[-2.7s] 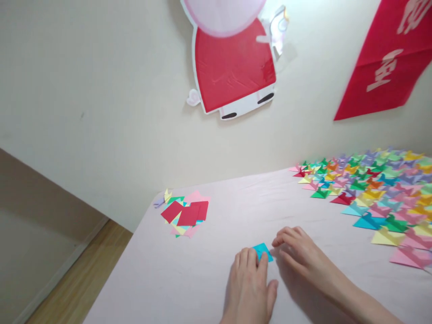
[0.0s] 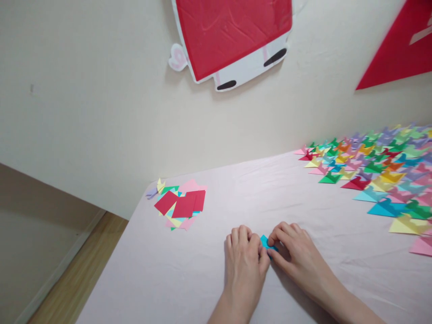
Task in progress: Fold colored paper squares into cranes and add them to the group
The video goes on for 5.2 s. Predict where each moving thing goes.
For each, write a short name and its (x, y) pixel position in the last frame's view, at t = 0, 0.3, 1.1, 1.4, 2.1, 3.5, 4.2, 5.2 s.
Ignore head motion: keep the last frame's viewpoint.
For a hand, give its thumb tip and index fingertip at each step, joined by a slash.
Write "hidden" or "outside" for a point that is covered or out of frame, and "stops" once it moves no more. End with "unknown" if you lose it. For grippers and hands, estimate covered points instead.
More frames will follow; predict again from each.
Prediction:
blue origami paper: (267, 244) (266, 247) (265, 247) (266, 249) (256, 251) (270, 254) stops
left hand: (257, 249)/(261, 249) (259, 250)/(264, 246) (258, 254)/(264, 246) (254, 256)/(263, 244) (250, 252)/(255, 245) (261, 282)/(274, 273) (266, 282)/(275, 265) (261, 283)/(269, 268)
right hand: (271, 248)/(271, 251) (275, 248)/(270, 249) (270, 249)/(269, 249) (281, 248)/(270, 249) (272, 265)/(260, 249) (276, 253)/(277, 261) (276, 252)/(276, 258) (281, 251)/(275, 256)

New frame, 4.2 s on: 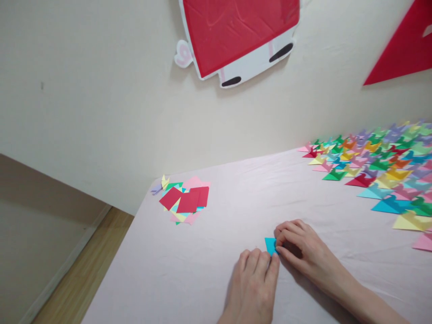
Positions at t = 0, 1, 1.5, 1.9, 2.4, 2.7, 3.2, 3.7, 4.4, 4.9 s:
blue origami paper: (271, 246) (273, 247) (274, 246) (273, 246) (270, 241) (273, 250) (266, 253) (266, 250) stops
left hand: (269, 273)/(278, 257) (264, 274)/(272, 260) (268, 274)/(278, 258) (267, 277)/(278, 259) (282, 274)/(282, 248) (264, 262)/(283, 249) (266, 263)/(271, 253) (257, 255)/(265, 261) (252, 248)/(257, 250) (252, 248)/(257, 247)
right hand: (278, 245)/(279, 251) (283, 245)/(277, 249) (280, 249)/(276, 248) (286, 250)/(275, 245) (293, 239)/(285, 239) (285, 243)/(280, 246) (276, 249)/(271, 255) (278, 252)/(272, 256) (272, 244)/(272, 251) (274, 245)/(273, 250)

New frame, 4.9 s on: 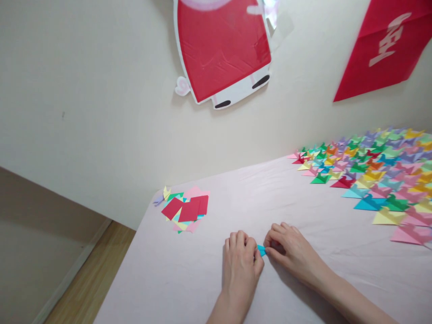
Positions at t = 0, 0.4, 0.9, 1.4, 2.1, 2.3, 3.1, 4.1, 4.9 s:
blue origami paper: (261, 250) (261, 250) (262, 249) (260, 249) (258, 252) (256, 252) (258, 252) (259, 238) (255, 234)
left hand: (250, 251)/(255, 250) (251, 251)/(255, 250) (251, 251)/(254, 249) (250, 252)/(254, 250) (248, 259)/(256, 250) (246, 263)/(254, 251) (253, 260)/(261, 252) (254, 234)/(258, 239) (251, 228)/(250, 235)
right hand: (270, 246)/(268, 251) (270, 245)/(269, 251) (268, 249)/(265, 250) (267, 246)/(265, 249) (267, 248)/(264, 249) (267, 248)/(265, 249) (273, 248)/(266, 256) (263, 235)/(265, 244) (260, 233)/(266, 241)

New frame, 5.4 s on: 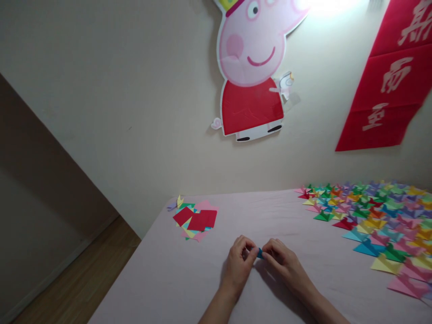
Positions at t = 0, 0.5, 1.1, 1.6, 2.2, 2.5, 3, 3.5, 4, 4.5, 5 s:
blue origami paper: (260, 253) (260, 251) (266, 258) (265, 252) (268, 255) (267, 255) (269, 256) (272, 255) (273, 255) (273, 256) (268, 252)
left hand: (257, 249)/(255, 253) (256, 255)/(255, 251) (260, 258)/(261, 258) (258, 252)/(260, 247) (256, 257)/(272, 253) (258, 259)/(271, 253) (262, 255)/(270, 253) (269, 251)/(269, 253) (270, 250)/(269, 251) (271, 249)/(269, 250) (264, 242)/(266, 246)
right hand: (263, 252)/(265, 259) (265, 251)/(265, 256) (265, 253)/(267, 257) (271, 250)/(274, 258) (276, 260)/(269, 262) (273, 256)/(270, 262) (279, 256)/(273, 258) (277, 249)/(277, 254) (278, 248)/(276, 254) (276, 248)/(276, 253) (276, 248)/(271, 248)

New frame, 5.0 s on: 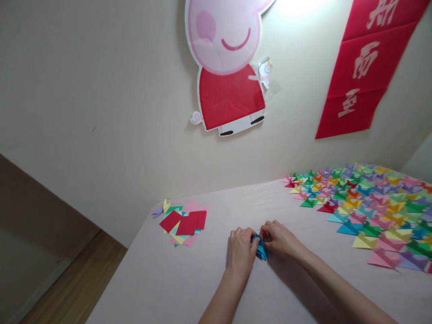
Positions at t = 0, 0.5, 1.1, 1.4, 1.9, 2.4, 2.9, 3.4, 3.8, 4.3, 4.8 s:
blue origami paper: (260, 248) (261, 248) (260, 250) (260, 249) (258, 235) (263, 242) (264, 244) (262, 246) (256, 244) (256, 246) (258, 247)
right hand: (268, 242)/(263, 242) (265, 241)/(263, 244) (263, 241)/(262, 242) (264, 243)/(262, 243) (266, 234)/(267, 239) (265, 238)/(259, 240) (264, 237)/(261, 239) (264, 235)/(260, 236) (261, 238)/(255, 236) (258, 237)/(261, 243) (262, 234)/(266, 238)

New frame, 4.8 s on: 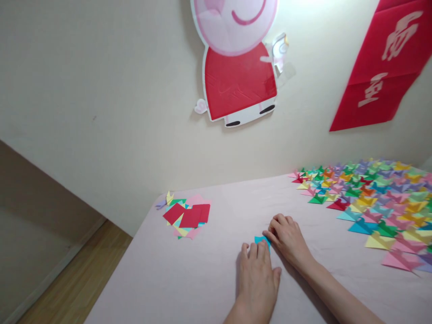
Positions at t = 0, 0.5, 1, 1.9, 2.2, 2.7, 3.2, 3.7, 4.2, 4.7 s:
left hand: (280, 267)/(268, 242) (278, 266)/(268, 239) (275, 277)/(258, 247) (273, 277)/(257, 247) (260, 268)/(259, 254) (255, 266)/(270, 252) (256, 261)/(264, 248) (259, 253)/(265, 245) (254, 246)/(262, 248) (258, 243)/(262, 245)
right hand: (267, 229)/(270, 233) (271, 231)/(266, 222) (273, 230)/(265, 222) (278, 234)/(263, 230) (268, 242)/(267, 245) (268, 240)/(263, 237) (276, 255)/(266, 252) (270, 251)/(260, 250) (272, 242)/(268, 247) (269, 243)/(266, 245)

